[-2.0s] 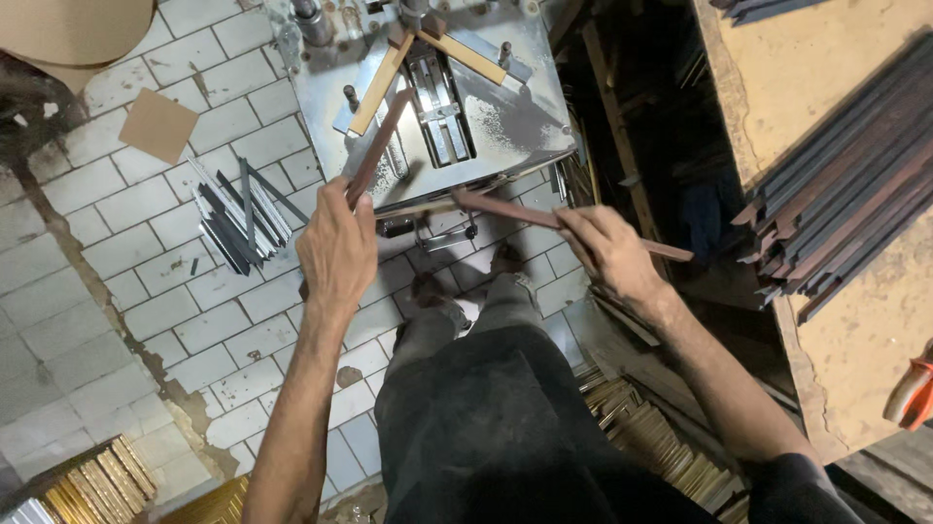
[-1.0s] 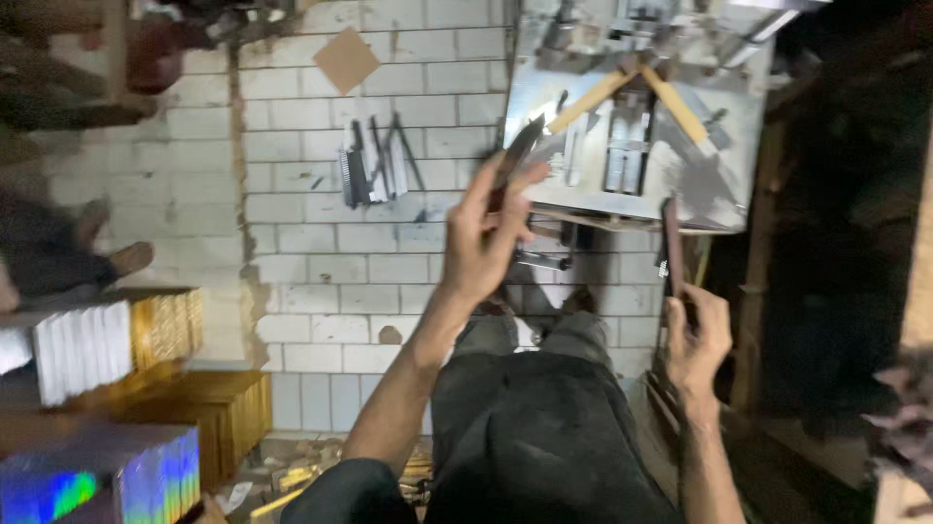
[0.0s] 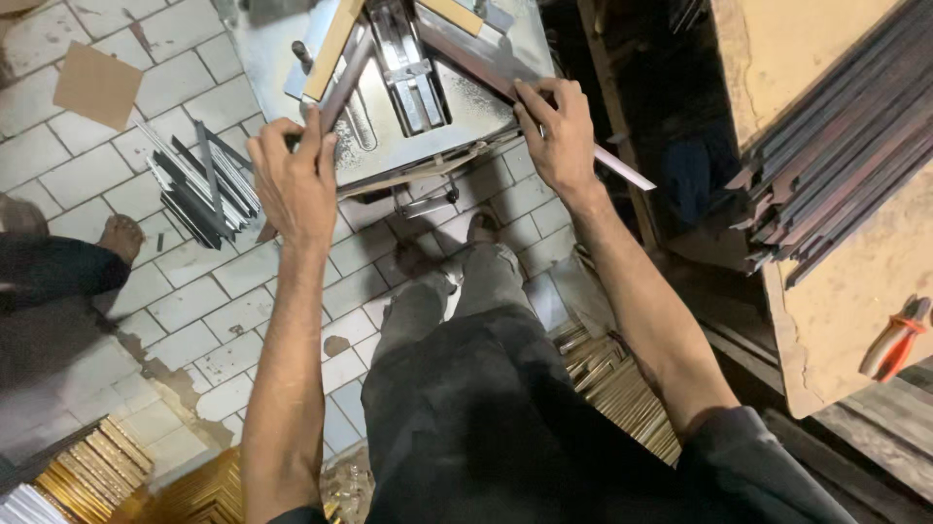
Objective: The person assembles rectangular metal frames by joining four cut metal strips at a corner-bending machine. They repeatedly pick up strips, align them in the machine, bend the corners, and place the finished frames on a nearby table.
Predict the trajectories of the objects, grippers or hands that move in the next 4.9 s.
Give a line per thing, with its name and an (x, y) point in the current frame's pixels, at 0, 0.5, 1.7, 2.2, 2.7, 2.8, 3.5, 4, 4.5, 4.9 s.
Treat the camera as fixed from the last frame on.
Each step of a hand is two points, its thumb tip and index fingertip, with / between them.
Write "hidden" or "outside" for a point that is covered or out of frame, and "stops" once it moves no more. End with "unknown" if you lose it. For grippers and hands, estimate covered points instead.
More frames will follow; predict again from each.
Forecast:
short brown frame strip: (321, 128) (322, 101) (323, 104) (323, 93) outside outside outside outside stops
long brown frame strip: (532, 105) (509, 80) (505, 75) (512, 74) (687, 40) (815, 85) (814, 55) stops
short brown frame strip: hidden hidden hidden hidden hidden hidden hidden outside (501, 25) (344, 282)
long brown frame strip: hidden hidden hidden hidden hidden hidden (834, 205) outside outside (873, 144)
left hand: (337, 142)/(318, 114) (339, 101)/(321, 76) (340, 105)/(320, 82) (334, 98)/(314, 81) (356, 236)/(331, 236) (431, 230)/(409, 208) (689, 6)/outside outside (465, 74)/(442, 54) (286, 248)/(319, 244)
right hand: (517, 111)/(517, 84) (487, 78)/(484, 51) (462, 72)/(460, 45) (455, 90)/(451, 25) (664, 177)/(701, 133) (759, 149)/(815, 104) (832, 200)/(845, 195) (925, 232)/outside outside (912, 177)/(880, 138)

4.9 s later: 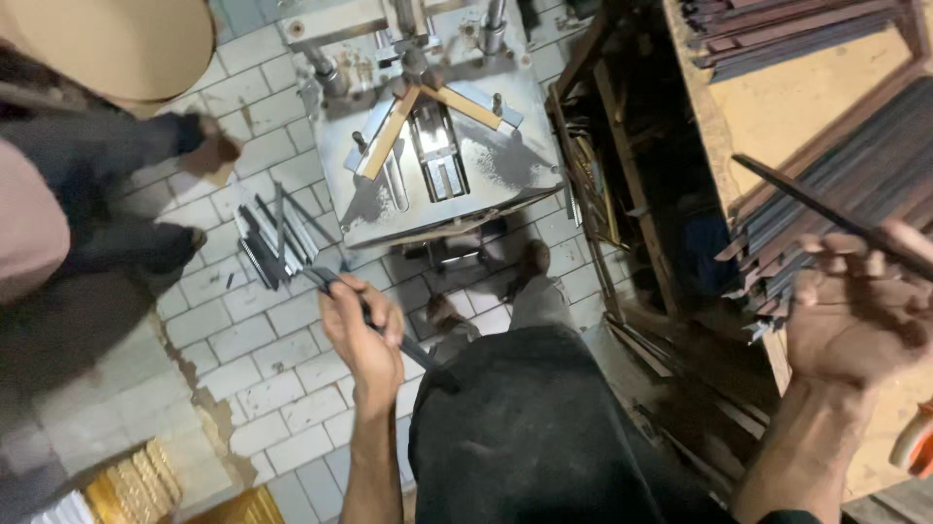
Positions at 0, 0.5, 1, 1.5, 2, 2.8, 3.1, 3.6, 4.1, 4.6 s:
short brown frame strip: (376, 323) (448, 293) (559, 306) (545, 326) (443, 252) (381, 193) (378, 194) (360, 225) (382, 248) (400, 235)
long brown frame strip: (860, 230) (794, 232) (711, 242) (621, 208) (668, 179) (537, 171) (532, 162) stops
left hand: (333, 290)/(360, 289) (444, 310)/(470, 310) (553, 337)/(532, 317) (532, 341)/(510, 327) (443, 273)/(428, 256) (392, 193)/(382, 177) (391, 199)/(383, 177) (365, 211)/(367, 195) (399, 268)/(394, 268) (396, 253)/(377, 246)
right hand: (900, 261)/(867, 225) (754, 319)/(759, 289) (620, 286)/(644, 289) (582, 265)/(603, 238) (639, 237)/(658, 208) (531, 177)/(530, 156) (529, 173)/(528, 152) stops

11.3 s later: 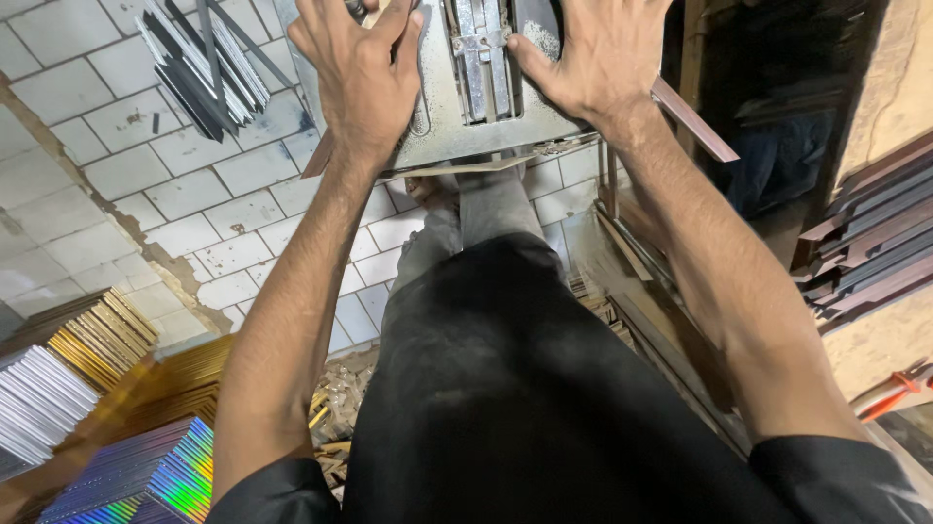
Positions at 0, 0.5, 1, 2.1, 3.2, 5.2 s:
long brown frame strip: hidden hidden hidden hidden outside (802, 127)
short brown frame strip: (364, 65) (374, 68) (376, 28) outside (316, 283) (557, 373)
long brown frame strip: (620, 51) (613, 47) (629, 35) outside (460, 235) (765, 287)
left hand: (414, 20)/outside (420, 35)/outside (432, 26)/outside (423, 281)/(418, 280) (290, 220)/(263, 226) (638, 230)/(615, 223)
right hand: (521, 50)/outside (523, 55)/outside (525, 14)/outside (642, 64)/(660, 35) (644, 265)/(646, 221) outside

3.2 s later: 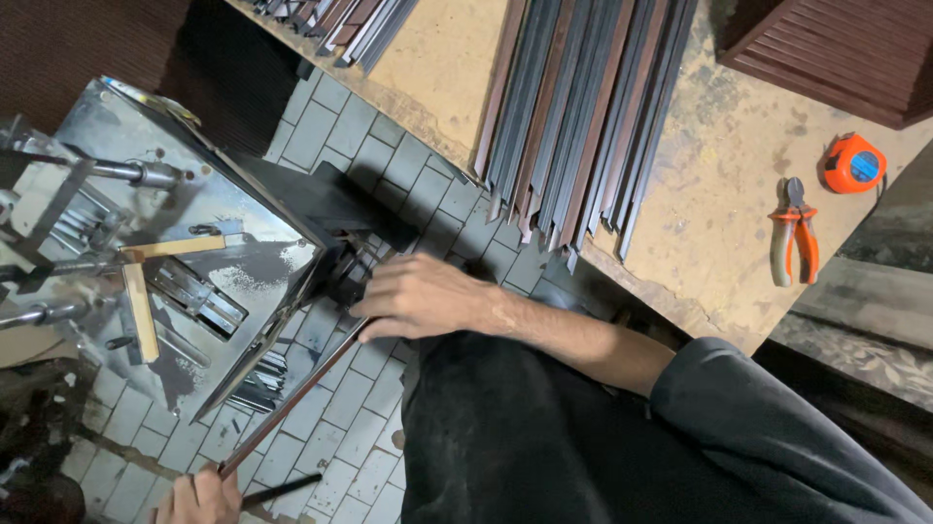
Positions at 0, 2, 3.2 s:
long brown frame strip: (500, 80) (401, 170) (359, 307)
short brown frame strip: (274, 492) (353, 463) (312, 480)
long brown frame strip: (299, 396) (485, 271) (191, 364)
left hand: (225, 461)/(207, 478) (328, 324)/(308, 332) (215, 439)/(191, 418)
right hand: (364, 337)/(355, 305) outside (332, 229)/(278, 222)

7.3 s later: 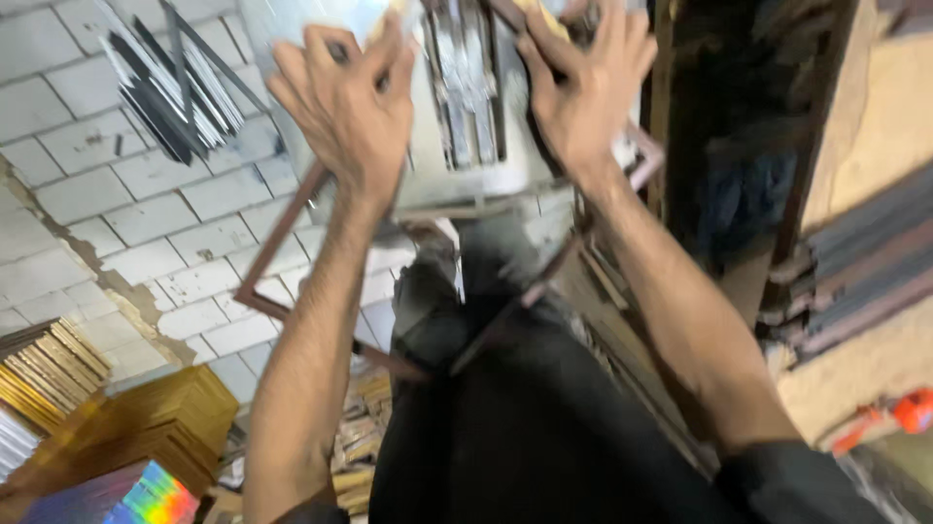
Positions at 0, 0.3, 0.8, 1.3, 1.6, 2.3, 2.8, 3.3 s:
short brown frame strip: (569, 65) (565, 60) (575, 52) (578, 95) (514, 97) (367, 370) (311, 372) (351, 374)
long brown frame strip: (554, 269) (554, 268) (548, 256) (530, 276) (483, 293) (238, 214) (317, 194) (324, 197)
short brown frame strip: (332, 339) (345, 338) (337, 321) (324, 328) (283, 332) (456, 155) (547, 152) (554, 110)
long brown frame strip: (328, 153) (328, 145) (323, 134) (311, 137) (295, 136) (522, 274) (508, 333) (543, 301)
left hand: (413, 47)/(392, 26) (415, 33)/(385, 4) (429, 353)/(396, 342) (425, 375)/(415, 351) (383, 368)/(371, 351) (216, 205)/(206, 181) (475, 45)/(456, 38) (421, 87)/(399, 64)
right hand: (526, 47)/(536, 18) (529, 41)/(537, 3) (531, 20)/outside (532, 46)/(543, 12) (427, 98)/(415, 43) (483, 302)/(482, 302) (530, 334)/(528, 342) (552, 130)/(552, 94)

